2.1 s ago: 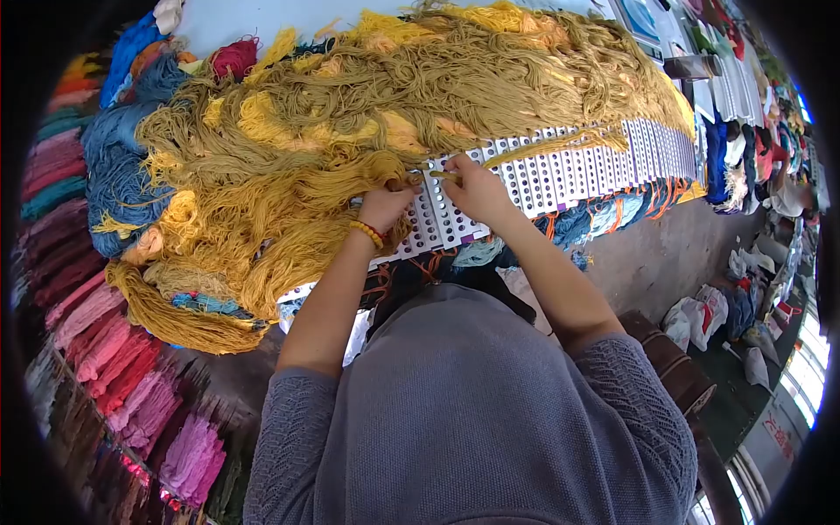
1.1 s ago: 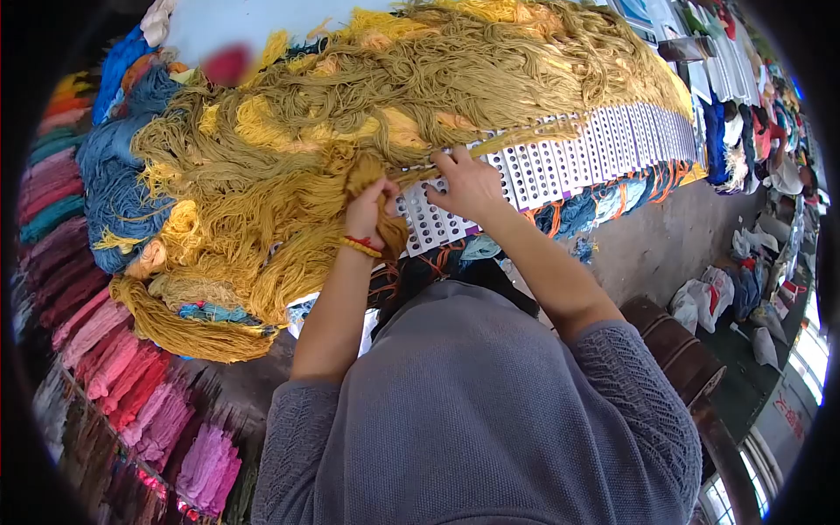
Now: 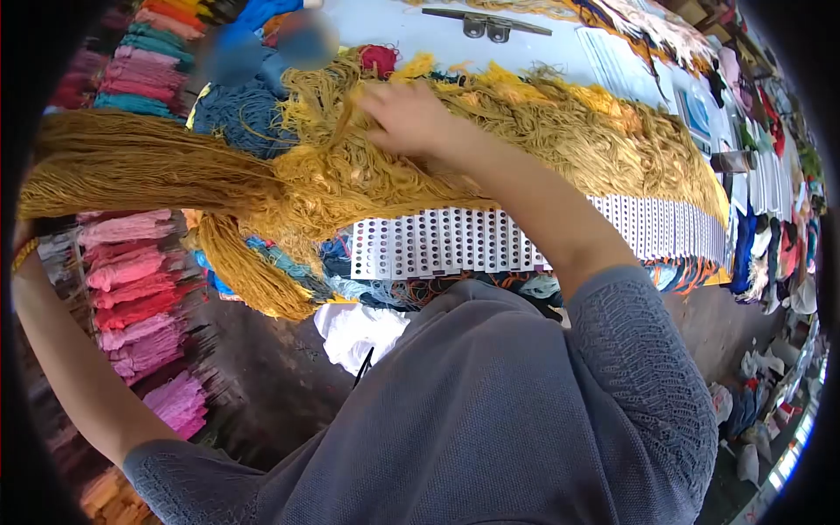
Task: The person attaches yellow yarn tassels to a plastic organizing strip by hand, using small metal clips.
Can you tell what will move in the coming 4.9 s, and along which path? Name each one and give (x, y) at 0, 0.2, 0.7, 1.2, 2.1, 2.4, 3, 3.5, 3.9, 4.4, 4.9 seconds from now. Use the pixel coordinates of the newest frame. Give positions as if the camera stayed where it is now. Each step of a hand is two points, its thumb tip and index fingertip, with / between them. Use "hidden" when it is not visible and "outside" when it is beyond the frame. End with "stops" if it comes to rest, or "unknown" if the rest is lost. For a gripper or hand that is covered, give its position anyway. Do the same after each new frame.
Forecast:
large mustard yellow yarn skein: (138, 164) (123, 165) (206, 183) (332, 164) (331, 150) (334, 135) (270, 136) (358, 187) (491, 194) (643, 239) (631, 258)
thin yellow yarn tassel: (413, 205) (452, 137) (413, 165) hidden hidden hidden hidden hidden hidden hidden hidden
right hand: (375, 132)/(362, 97) (356, 75)/(349, 53) (374, 123)/(350, 108) (504, 93)/(517, 92) (605, 288)/(604, 289) (586, 285)/(585, 285) (482, 252)/(475, 239) (446, 124)/(442, 105) (610, 218)/(602, 214) (657, 244)/(651, 242) (652, 261)/(648, 255)

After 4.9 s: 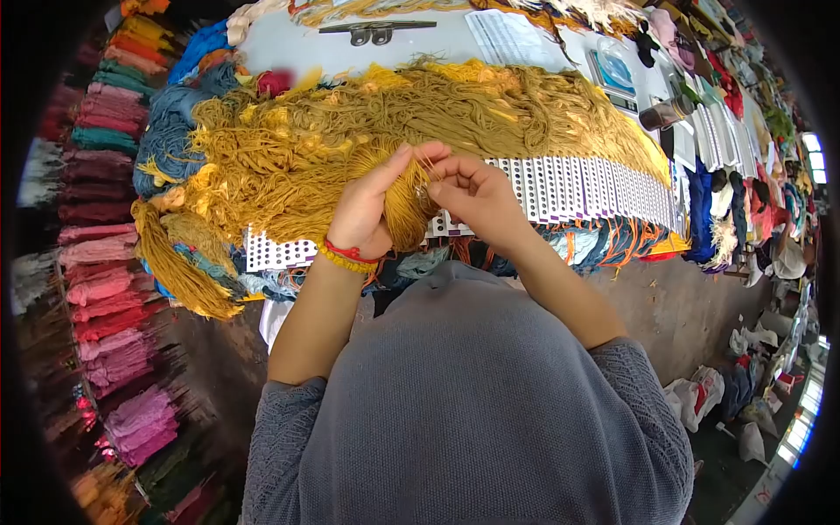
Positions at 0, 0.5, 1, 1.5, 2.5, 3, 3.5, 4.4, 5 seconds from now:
large mustard yellow yarn skein: (381, 184) (354, 179) (349, 175) (361, 177) (369, 152) (369, 151) (366, 149) (366, 155) (366, 158)
left hand: (400, 146)/(442, 150) (406, 184)/(408, 150) (396, 180)/(400, 155) (380, 154)/(418, 161) (408, 146)/(424, 142) (409, 158)/(417, 141) (398, 153)/(413, 156) (391, 134)/(431, 136) (383, 136)/(429, 139)
right hand: (434, 186)/(430, 181) (418, 196)/(415, 195) (422, 182)/(418, 187) (470, 166)/(464, 200) (437, 164)/(433, 167) (433, 161)/(430, 166) (436, 155)/(431, 166) (416, 154)/(409, 150) (418, 170)/(416, 166)

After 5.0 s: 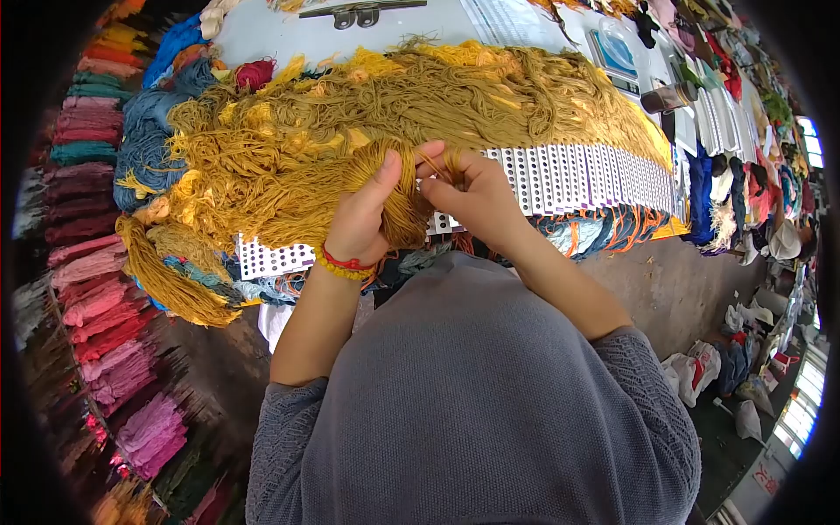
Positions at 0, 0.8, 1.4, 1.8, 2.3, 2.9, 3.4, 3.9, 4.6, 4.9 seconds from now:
large mustard yellow yarn skein: (367, 173) (359, 180) (229, 203) (182, 199) (309, 187) (322, 180) (323, 182) (321, 184) (328, 185) (282, 197)
thin yellow yarn tassel: (449, 164) (449, 179) (504, 140) (605, 144) (491, 149) (475, 154) (470, 156) (470, 158) (429, 160) (338, 181)
left hand: (388, 148)/(439, 147) (399, 177)/(412, 181) (134, 201)/(136, 203) (114, 161)/(121, 162) (379, 182)/(383, 181) (387, 176)/(395, 178) (387, 181)/(389, 188) (382, 183)/(377, 193) (349, 181)/(353, 187) (253, 191)/(251, 197)
right hand: (427, 183)/(424, 178) (463, 167)/(473, 164) (626, 130)/(622, 130) (699, 140)/(690, 141) (397, 174)/(401, 172) (391, 185)/(403, 174) (392, 175)/(403, 171) (402, 182)/(410, 171) (387, 186)/(396, 167) (389, 187)/(396, 169)

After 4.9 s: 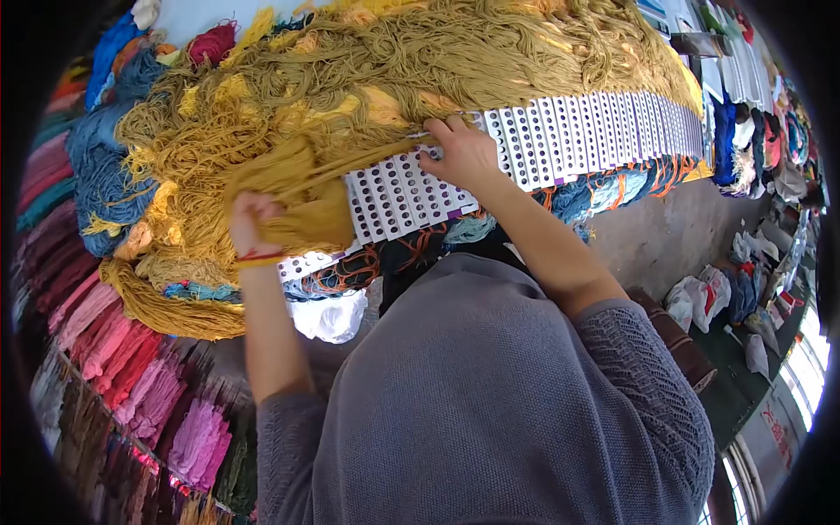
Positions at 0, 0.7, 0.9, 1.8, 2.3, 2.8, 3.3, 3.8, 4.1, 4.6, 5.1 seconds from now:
large mustard yellow yarn skein: (289, 190) (467, 180) (473, 193) (481, 188) (488, 208) (484, 203) (485, 222) (473, 206) (477, 207) (478, 198) (477, 196)
left hand: (250, 193)/(249, 202) (495, 110)/(545, 114) (498, 126)/(553, 126) (555, 201)/(528, 117) (557, 220)/(545, 159) (550, 219)/(539, 162) (521, 194)/(545, 176) (529, 201)/(529, 168) (540, 210)/(531, 161) (541, 206)/(526, 139) (537, 199)/(537, 154)
right hand: (428, 155)/(434, 130) (519, 145)/(506, 146) (521, 167)/(510, 166) (564, 201)/(548, 206) (569, 210)/(559, 225) (564, 220)/(559, 242) (578, 208)/(557, 211) (543, 217)/(538, 221) (539, 208)/(534, 211) (537, 202)/(532, 208) (558, 200)/(550, 206)

